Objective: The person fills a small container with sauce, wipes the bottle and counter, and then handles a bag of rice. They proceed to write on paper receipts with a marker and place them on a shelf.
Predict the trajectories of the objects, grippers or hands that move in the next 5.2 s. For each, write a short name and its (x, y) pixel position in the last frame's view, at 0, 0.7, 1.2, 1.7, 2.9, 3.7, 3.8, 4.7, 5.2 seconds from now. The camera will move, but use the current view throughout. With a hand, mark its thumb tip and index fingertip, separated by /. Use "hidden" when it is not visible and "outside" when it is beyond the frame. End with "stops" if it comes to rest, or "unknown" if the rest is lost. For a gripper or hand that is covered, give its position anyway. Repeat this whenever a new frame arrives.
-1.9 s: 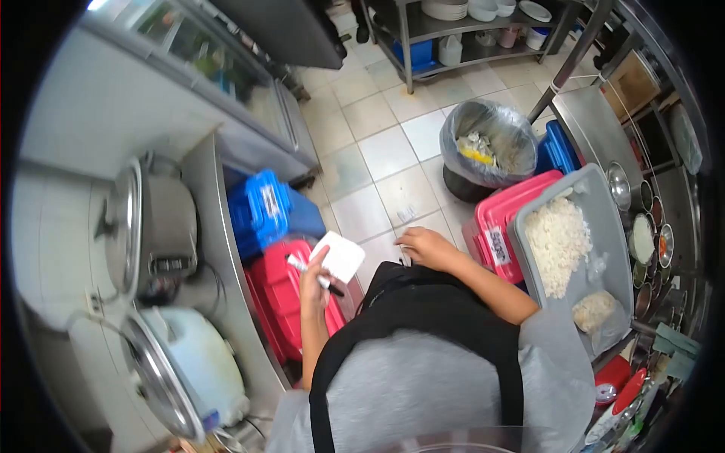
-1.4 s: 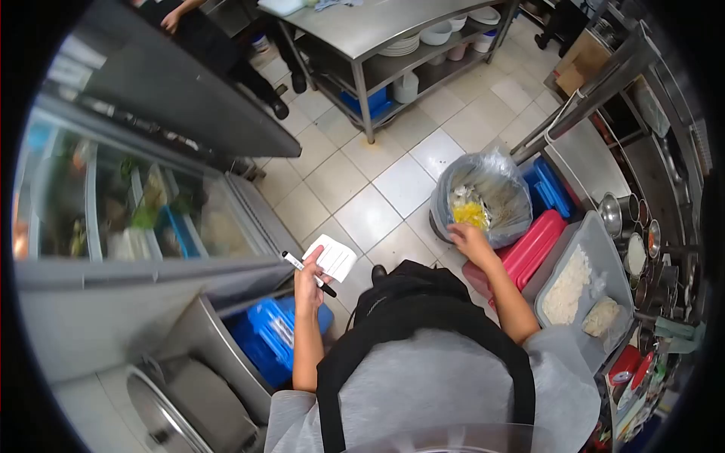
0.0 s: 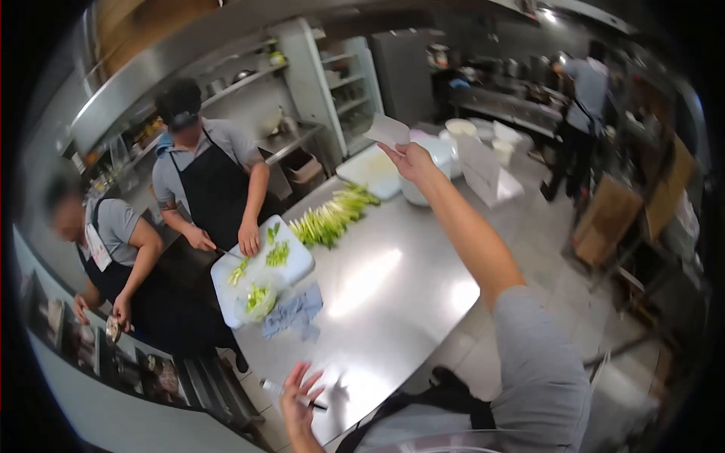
white marker with black cap: (293, 396) outside outside outside hidden hidden hidden hidden hidden
left hand: (302, 389)/(301, 366) outside/(352, 447) outside outside unknown
right hand: (394, 142)/(391, 135) (358, 39)/(352, 33) (291, 277)/(283, 287) outside unknown

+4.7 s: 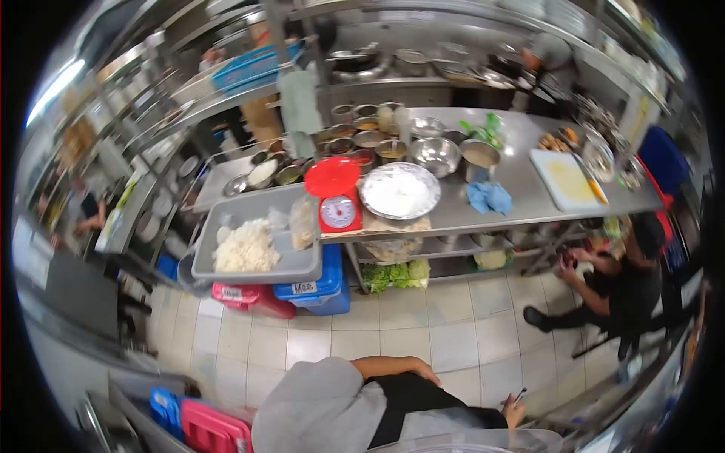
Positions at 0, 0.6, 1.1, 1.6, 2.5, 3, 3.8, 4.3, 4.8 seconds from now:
white marker with black cap: (518, 399) (540, 380) (603, 275) (630, 165) (610, 38) (608, 32) (613, 31) hidden hidden
left hand: (443, 385)/(432, 391) (518, 360)/(504, 363) (542, 60)/(567, 73) (575, 150)/(573, 140) (536, 176)/(534, 179) (536, 173)/(534, 177) (537, 173)/(535, 177) (538, 178)/(536, 182) unknown
right hand: (510, 390)/(502, 403) (535, 378)/(536, 384) (570, 361)/(569, 363) (624, 158)/(622, 167) (609, 37)/(610, 34) (605, 33)/(605, 32) (609, 32)/(611, 33) (622, 51)/(625, 47) unknown

